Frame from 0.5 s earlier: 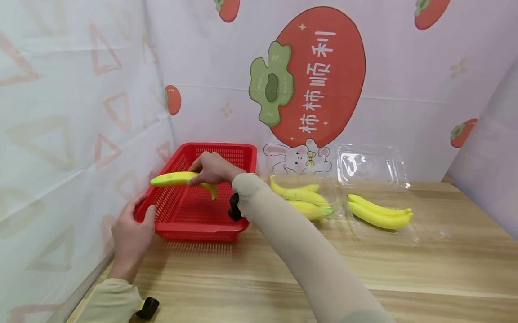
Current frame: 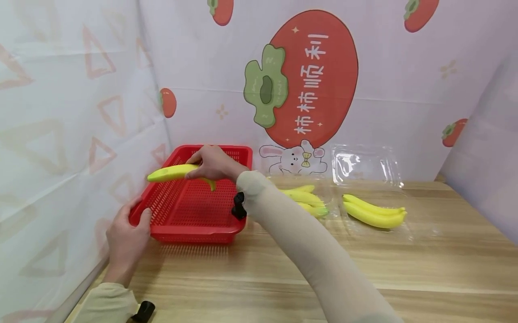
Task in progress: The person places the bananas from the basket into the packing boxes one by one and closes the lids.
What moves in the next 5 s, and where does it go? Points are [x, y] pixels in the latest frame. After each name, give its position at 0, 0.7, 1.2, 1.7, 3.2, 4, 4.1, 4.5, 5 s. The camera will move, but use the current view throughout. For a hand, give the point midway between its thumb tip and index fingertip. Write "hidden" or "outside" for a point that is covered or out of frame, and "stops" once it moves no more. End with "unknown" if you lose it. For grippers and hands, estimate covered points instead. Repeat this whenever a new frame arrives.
yellow banana: [180, 171] [188, 166] [196, 165] [215, 161] [297, 158] [340, 158] [345, 159] [368, 161] [390, 161]
right hand: [183, 173] [190, 168] [197, 168] [216, 164] [299, 159] [341, 159] [347, 160] [373, 163] [397, 164]

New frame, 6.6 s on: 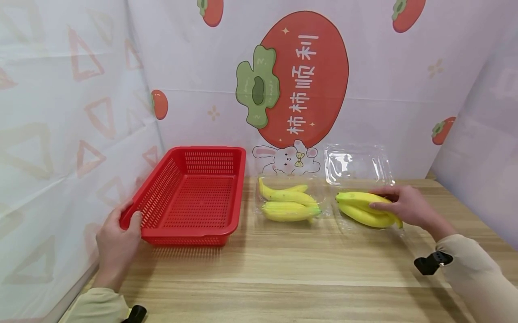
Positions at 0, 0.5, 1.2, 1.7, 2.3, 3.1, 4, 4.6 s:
right hand: [370, 201] [368, 203] [368, 203] [371, 203] [375, 201] [374, 202] [377, 199] [394, 188]

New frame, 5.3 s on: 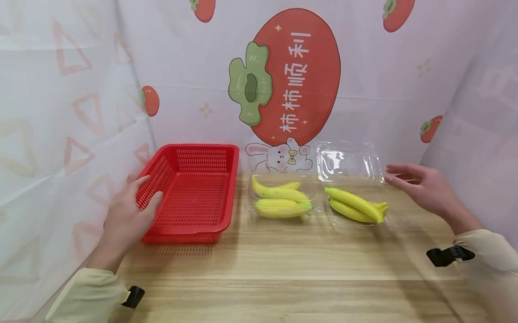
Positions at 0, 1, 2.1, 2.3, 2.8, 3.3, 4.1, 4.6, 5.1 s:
clear plastic box with hinged lid: [353, 184] [353, 184] [353, 184] [353, 184] [352, 183] [353, 182] [361, 183] [365, 191] [364, 200]
left hand: [152, 183] [252, 157] [325, 141] [325, 140] [330, 147] [333, 148] [339, 142] [352, 169] [365, 208]
right hand: [389, 175] [396, 163] [388, 148] [386, 150] [380, 156] [384, 154] [404, 151] [410, 163] [411, 200]

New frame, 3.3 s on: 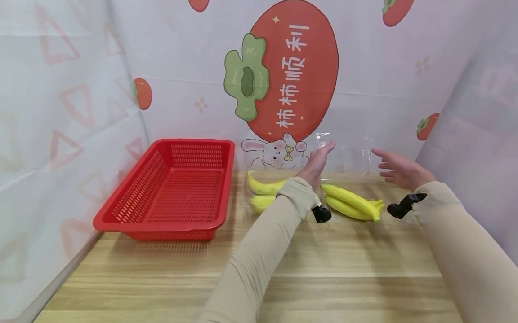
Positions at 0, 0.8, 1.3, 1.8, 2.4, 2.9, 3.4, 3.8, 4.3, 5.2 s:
clear plastic box with hinged lid: [350, 179] [358, 181] [363, 189] [361, 198] stops
left hand: [331, 145] [337, 139] [350, 166] [362, 206] [358, 222] [357, 227] [344, 214] [337, 227] stops
right hand: [382, 151] [401, 148] [407, 160] [408, 197] [397, 211] [400, 211] [406, 210] [406, 217] stops

